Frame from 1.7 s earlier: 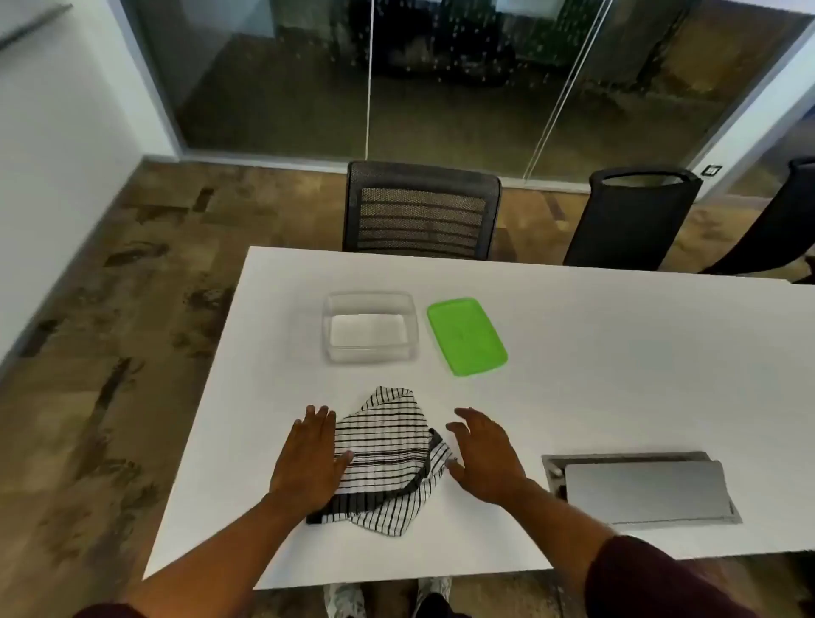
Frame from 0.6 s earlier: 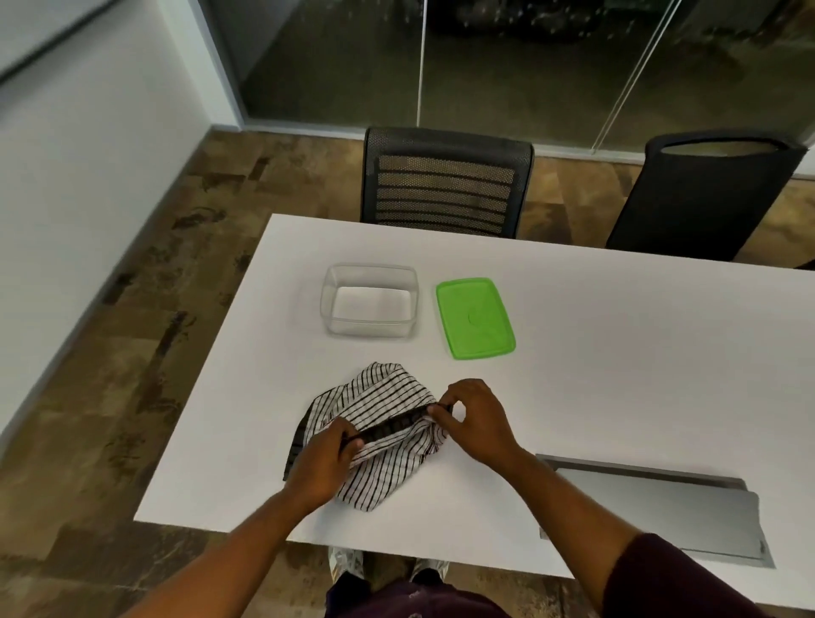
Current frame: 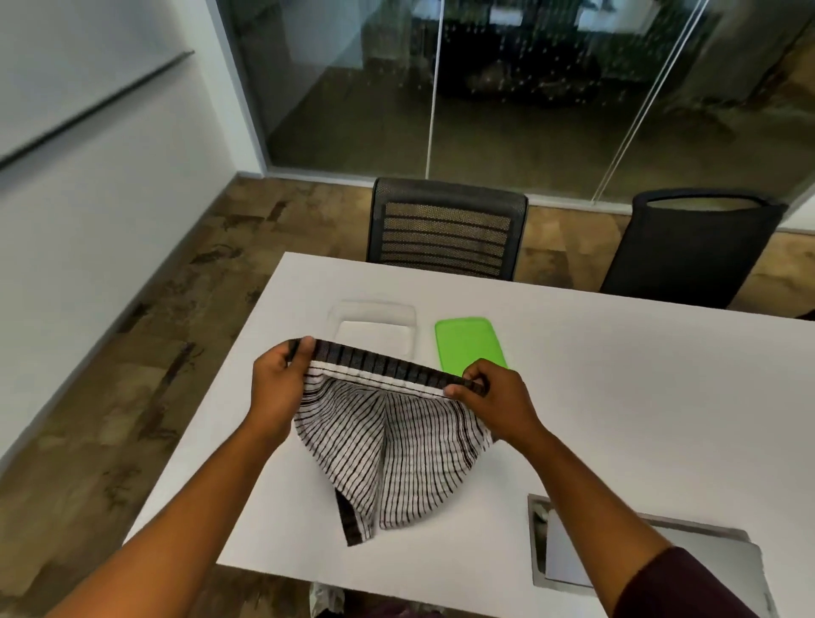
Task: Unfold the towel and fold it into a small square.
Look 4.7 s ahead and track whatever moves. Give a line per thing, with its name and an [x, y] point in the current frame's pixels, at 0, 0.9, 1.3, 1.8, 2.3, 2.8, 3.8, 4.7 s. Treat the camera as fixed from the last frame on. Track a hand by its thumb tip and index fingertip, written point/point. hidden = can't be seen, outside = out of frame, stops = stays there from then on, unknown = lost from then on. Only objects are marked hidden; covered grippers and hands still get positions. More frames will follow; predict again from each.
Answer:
black and white checked towel: [386, 436] [361, 377] [367, 366] [376, 341] [389, 360] [372, 392] [371, 400] [366, 368]
left hand: [309, 337]/[323, 344] [247, 268]/[251, 284] [239, 254]/[253, 273] [248, 221]/[264, 232] [279, 219]/[288, 230] [393, 279]/[404, 293] [396, 292]/[412, 286] [389, 257]/[396, 252]
right hand: [445, 389]/[466, 390] [522, 348]/[519, 343] [543, 324]/[535, 313] [555, 279]/[527, 283] [549, 274]/[537, 280] [416, 291]/[407, 299] [397, 300]/[407, 296] [385, 369]/[406, 365]

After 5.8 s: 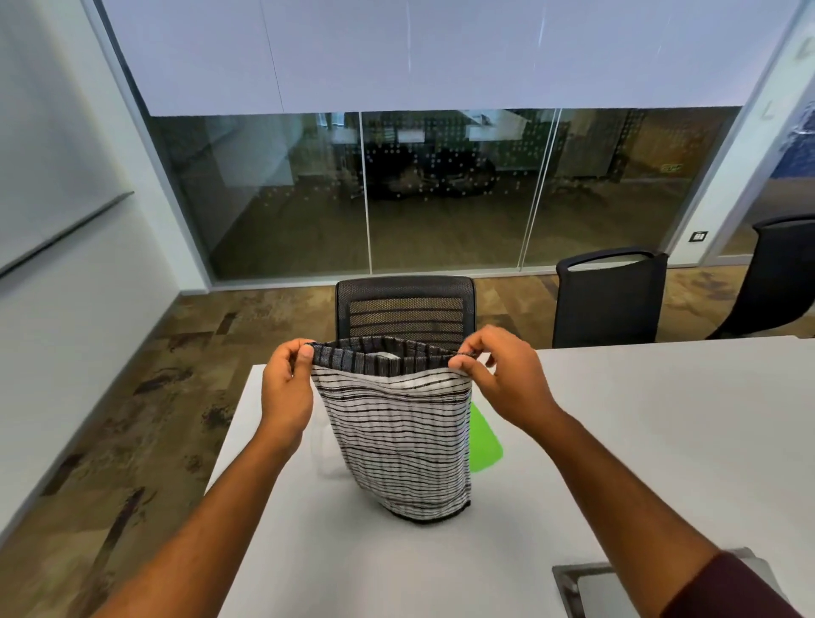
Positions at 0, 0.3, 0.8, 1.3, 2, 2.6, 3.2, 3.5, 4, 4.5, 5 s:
black and white checked towel: [400, 431] [403, 422] [395, 420] [408, 407] [409, 419] [433, 422] [395, 413] [406, 446] [414, 433] [409, 423] [405, 424]
left hand: [306, 347]/[314, 343] [309, 342]/[319, 338] [313, 331]/[325, 324] [328, 323]/[339, 318] [330, 322]/[342, 319] [358, 384]/[376, 389] [330, 356]/[359, 363] [343, 399]/[353, 395] [353, 402]/[359, 395] [345, 387]/[345, 385] [343, 393]/[348, 373]
right hand: [456, 353]/[463, 356] [465, 337]/[471, 332] [469, 346]/[476, 338] [486, 315]/[489, 320] [479, 346]/[464, 347] [480, 340]/[465, 344] [463, 346]/[438, 365] [461, 387]/[449, 391] [484, 359]/[475, 367] [468, 387]/[475, 370] [467, 389]/[466, 370]

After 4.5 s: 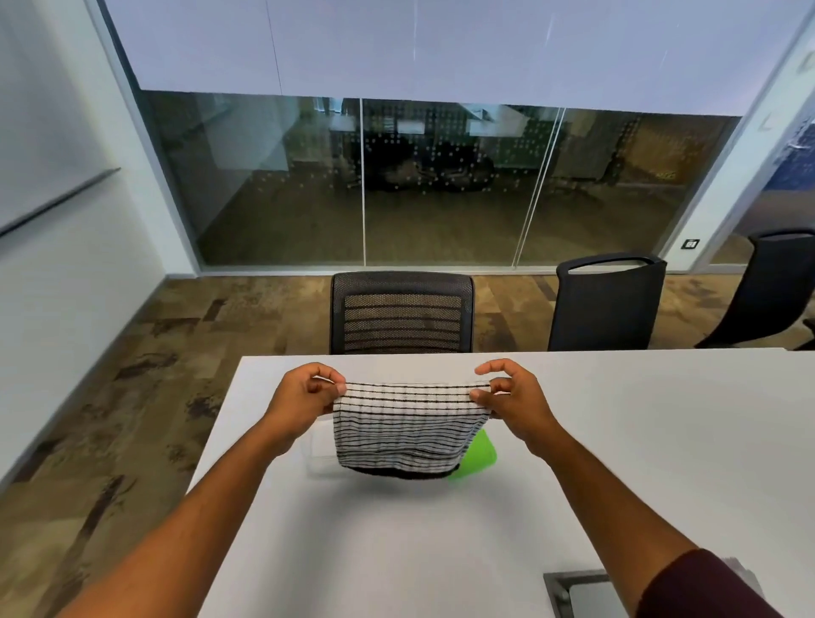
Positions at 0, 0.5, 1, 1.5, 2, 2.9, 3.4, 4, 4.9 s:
black and white checked towel: [407, 428] [404, 429] [403, 421] [401, 422] [406, 409] [411, 415] [368, 450] [391, 442] [390, 455]
left hand: [342, 389]/[342, 386] [340, 395]/[346, 374] [338, 378]/[343, 367] [339, 382]/[338, 373] [330, 338]/[339, 337] [418, 424]/[410, 387] [386, 378]/[387, 373] [380, 386]/[383, 378] [389, 391]/[382, 385]
right hand: [470, 392]/[478, 375] [469, 395]/[469, 375] [470, 387]/[474, 375] [473, 380]/[478, 378] [473, 356]/[463, 355] [429, 377]/[437, 374] [421, 352]/[433, 349] [394, 380]/[394, 380] [393, 383]/[388, 383]

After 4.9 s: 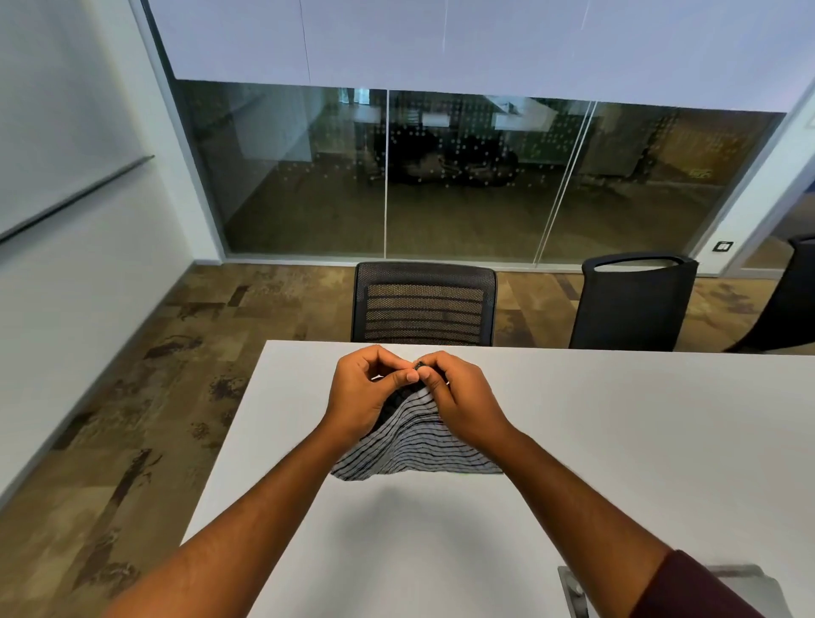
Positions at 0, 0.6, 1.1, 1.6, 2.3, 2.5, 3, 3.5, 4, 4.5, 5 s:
black and white checked towel: [415, 436] [431, 409] [441, 409] [444, 433] [431, 430] [436, 443] [429, 444] [454, 462] [481, 478] [487, 470] [483, 455]
left hand: [416, 374]/[410, 368] [375, 409]/[378, 399] [383, 425]/[377, 425] [367, 421]/[370, 425] [357, 407]/[361, 425] [361, 399]/[365, 418] [372, 404]/[367, 404] [402, 510]/[397, 498] [444, 498]/[448, 514] [458, 478]/[438, 457] [425, 473]/[438, 471]
right hand: [420, 366]/[415, 367] [470, 337]/[462, 347] [471, 337]/[463, 348] [489, 352]/[480, 357] [495, 369]/[486, 379] [494, 373]/[482, 386] [476, 407]/[464, 401] [490, 437]/[489, 438] [514, 444]/[508, 442] [506, 440]/[498, 436] [511, 419]/[502, 405]

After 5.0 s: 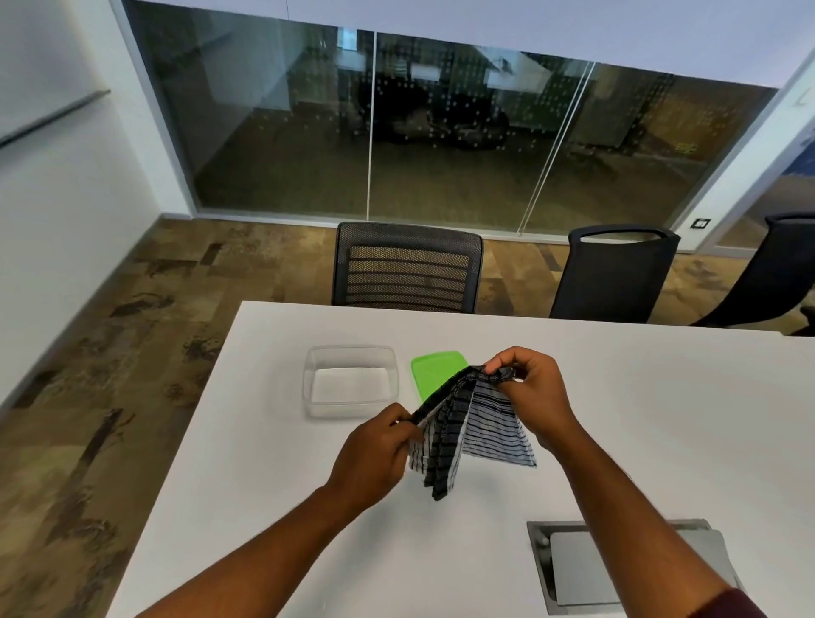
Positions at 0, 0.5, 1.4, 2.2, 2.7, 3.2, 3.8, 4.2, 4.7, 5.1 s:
black and white checked towel: [465, 420] [470, 408] [430, 407] [431, 416] [435, 411] [433, 413] [445, 403] [414, 382] [421, 401] [425, 383]
left hand: [405, 438]/[419, 436] [411, 417]/[410, 416] [376, 398]/[388, 374] [369, 403]/[370, 400] [357, 401]/[384, 374] [384, 396]/[384, 390] [376, 359]/[376, 364] [343, 302]/[371, 320] [356, 362]/[350, 345] [366, 383]/[368, 348]
right hand: [493, 386]/[486, 372] [494, 366]/[489, 358] [499, 368]/[491, 357] [493, 394]/[496, 380] [497, 377]/[504, 373] [498, 369]/[491, 363] [507, 350]/[503, 351] [480, 365]/[466, 363] [485, 369]/[484, 366] [481, 382]/[480, 354]

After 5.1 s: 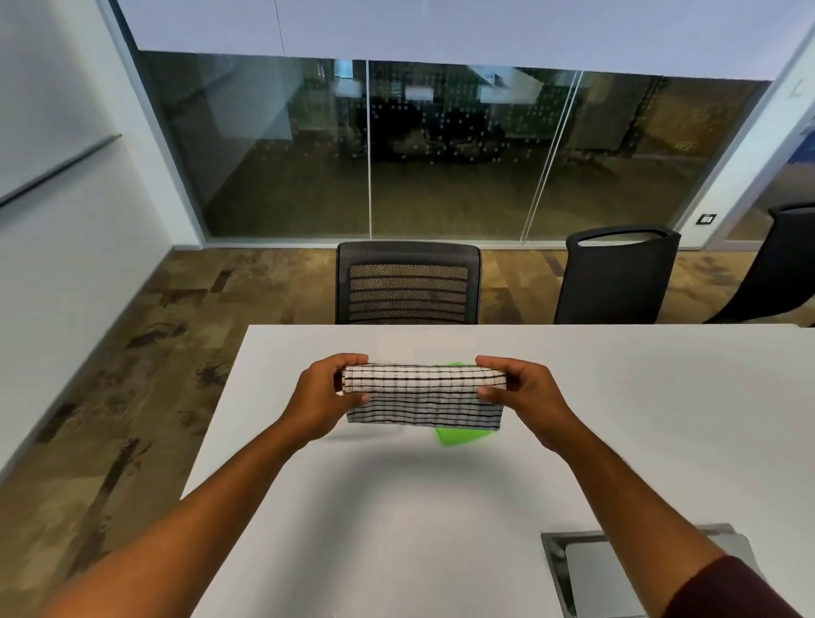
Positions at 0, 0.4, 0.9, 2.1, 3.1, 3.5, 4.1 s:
black and white checked towel: [424, 395] [429, 391] [416, 395] [404, 393] [419, 405] [419, 413] [414, 404]
left hand: [366, 398]/[366, 363] [360, 367]/[361, 359] [365, 385]/[375, 387] [382, 389]/[400, 378] [386, 389]/[392, 375] [374, 374]/[396, 381] [397, 404]/[400, 386]
right hand: [479, 392]/[476, 364] [488, 370]/[488, 365] [470, 390]/[460, 386] [438, 385]/[426, 381] [447, 395]/[442, 380] [449, 385]/[444, 382] [439, 386]/[419, 397]

